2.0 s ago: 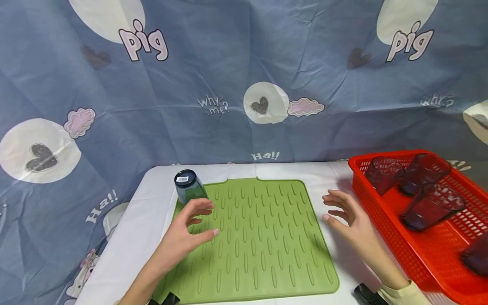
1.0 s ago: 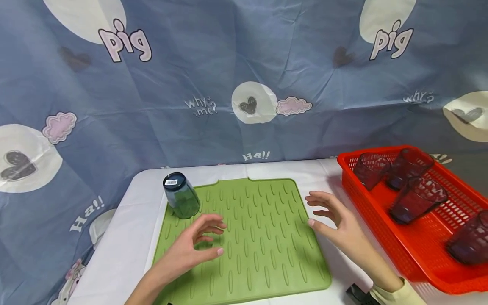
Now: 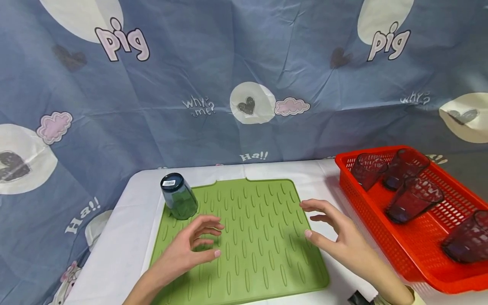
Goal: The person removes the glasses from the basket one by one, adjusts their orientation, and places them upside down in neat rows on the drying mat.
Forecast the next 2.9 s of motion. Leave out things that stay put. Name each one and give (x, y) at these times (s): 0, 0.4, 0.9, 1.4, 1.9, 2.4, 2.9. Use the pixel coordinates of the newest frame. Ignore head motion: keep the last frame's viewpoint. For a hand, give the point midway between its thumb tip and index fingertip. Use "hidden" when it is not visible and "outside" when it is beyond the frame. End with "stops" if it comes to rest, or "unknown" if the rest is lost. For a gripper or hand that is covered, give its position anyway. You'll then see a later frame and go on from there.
right hand: (299, 219) (310, 220) (327, 220) (346, 222) (365, 222) (385, 216) (405, 210)

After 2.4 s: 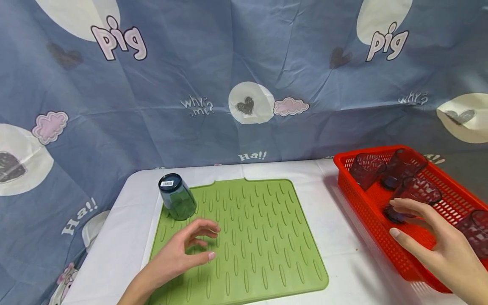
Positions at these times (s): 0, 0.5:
right hand: (384, 216) (403, 210)

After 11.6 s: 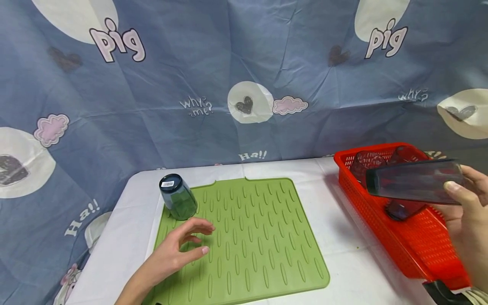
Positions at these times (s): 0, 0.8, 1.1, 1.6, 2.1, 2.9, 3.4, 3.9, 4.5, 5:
tall blue-tinted glass: hidden (388, 179) (384, 180) (368, 181) (361, 184) (337, 195) (321, 203) (310, 209) (296, 219) (289, 224)
left hand: (205, 236) (204, 233) (205, 233) (202, 230) (201, 220) (220, 231) (226, 236) (230, 238) (236, 242) (239, 244)

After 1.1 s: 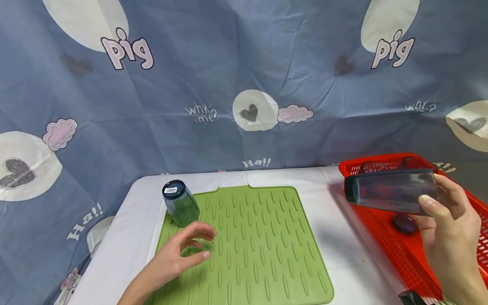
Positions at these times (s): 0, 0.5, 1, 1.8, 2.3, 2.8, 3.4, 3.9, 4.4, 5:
tall blue-tinted glass: (391, 191) (375, 192) (368, 194) (342, 205) (326, 213) (314, 219) (300, 229) (293, 233) (283, 241) (273, 253)
left hand: (206, 241) (204, 237) (203, 227) (222, 239) (228, 245) (232, 247) (238, 250) (241, 253) (244, 255) (245, 257)
right hand: (419, 185) (402, 186) (393, 188) (365, 198) (348, 205) (337, 210) (322, 219) (313, 225) (303, 233) (293, 242)

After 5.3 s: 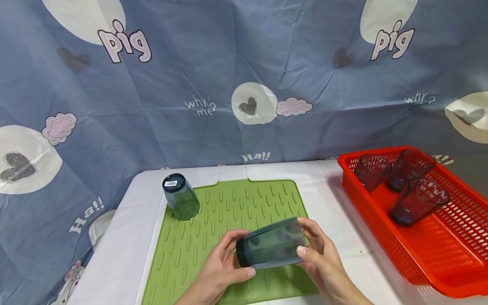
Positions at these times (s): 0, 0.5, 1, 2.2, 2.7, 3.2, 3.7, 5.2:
tall blue-tinted glass: (271, 246) (269, 248) (269, 248) (264, 246) (257, 239) (249, 231) (245, 231) (227, 224)
left hand: (246, 249) (247, 252) (244, 249) (235, 248) (231, 243) (225, 236) (220, 231) (208, 221)
right hand: (291, 235) (289, 236) (288, 237) (286, 235) (299, 225) (308, 216) (315, 209) (317, 209)

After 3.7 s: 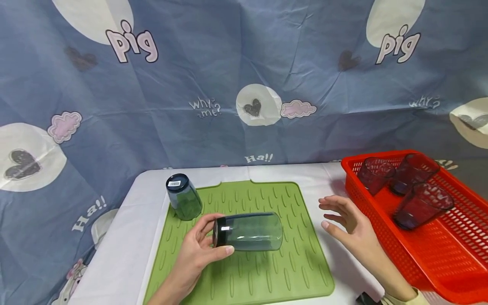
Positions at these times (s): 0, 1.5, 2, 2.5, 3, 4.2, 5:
tall blue-tinted glass: (248, 232) (230, 225) (227, 223) (227, 216) (228, 207) (229, 195) (230, 193)
left hand: (223, 231) (211, 221) (213, 217) (216, 208) (219, 197) (223, 185) (224, 182)

